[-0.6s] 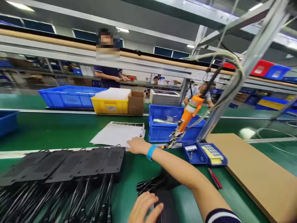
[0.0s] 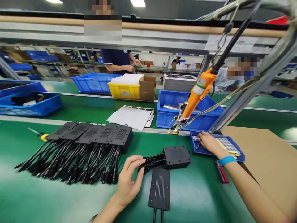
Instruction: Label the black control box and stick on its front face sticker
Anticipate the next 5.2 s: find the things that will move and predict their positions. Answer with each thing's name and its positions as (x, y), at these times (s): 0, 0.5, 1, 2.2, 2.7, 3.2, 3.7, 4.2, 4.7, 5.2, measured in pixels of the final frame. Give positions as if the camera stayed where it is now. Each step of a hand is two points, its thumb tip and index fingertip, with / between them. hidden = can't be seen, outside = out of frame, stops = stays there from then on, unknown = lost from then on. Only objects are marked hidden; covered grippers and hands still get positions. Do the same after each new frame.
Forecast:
roll of small white labels: (197, 139) (196, 171) (151, 220) outside outside outside outside stops
left hand: (140, 167)/(145, 162) (150, 210)/(156, 190) outside/(151, 211) outside unknown
right hand: (200, 140)/(198, 137) (198, 174)/(197, 166) (168, 221)/(167, 208) unknown

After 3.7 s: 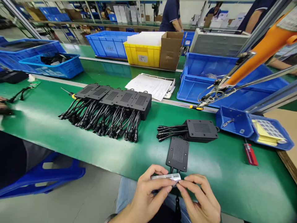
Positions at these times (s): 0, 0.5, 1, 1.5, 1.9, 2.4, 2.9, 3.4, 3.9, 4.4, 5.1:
roll of small white labels: (166, 178) (165, 178) (165, 179) (165, 179) (165, 179) (165, 178) (165, 179) (164, 179) (170, 196) (176, 202) (177, 203)
small white label: hidden hidden hidden hidden hidden hidden hidden (179, 182) (179, 167) stops
left hand: (168, 186)/(177, 182) (167, 187)/(177, 184) (165, 188)/(177, 185) (165, 187)/(176, 185) (166, 189)/(176, 185) (166, 187)/(175, 182) (166, 185)/(174, 178) (165, 180)/(166, 175) (173, 185)/(172, 170) (179, 192)/(172, 167) (180, 195)/(174, 167)
right hand: (183, 182)/(181, 184) (182, 183)/(181, 185) (181, 183)/(180, 184) (181, 184)/(180, 185) (181, 183)/(180, 186) (181, 183)/(179, 181) (180, 182)/(178, 183) (181, 182)/(181, 185) (182, 163)/(182, 167) stops

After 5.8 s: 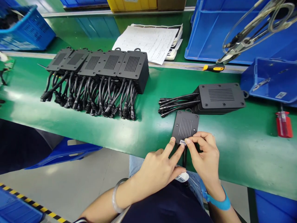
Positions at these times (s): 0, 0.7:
right hand: (188, 139)/(187, 141) (187, 151)/(185, 139)

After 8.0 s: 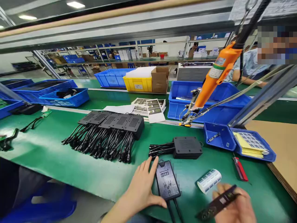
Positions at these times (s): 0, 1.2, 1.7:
black control box with two cables: (167, 180) (166, 193) (167, 200)
black and green face sticker: (218, 203) (180, 200) (174, 199)
left hand: (169, 209)/(157, 159) (163, 214)/(164, 189) outside/(169, 186)
right hand: (238, 197)/(235, 195) (189, 175)/(192, 174) (183, 174)/(186, 173)

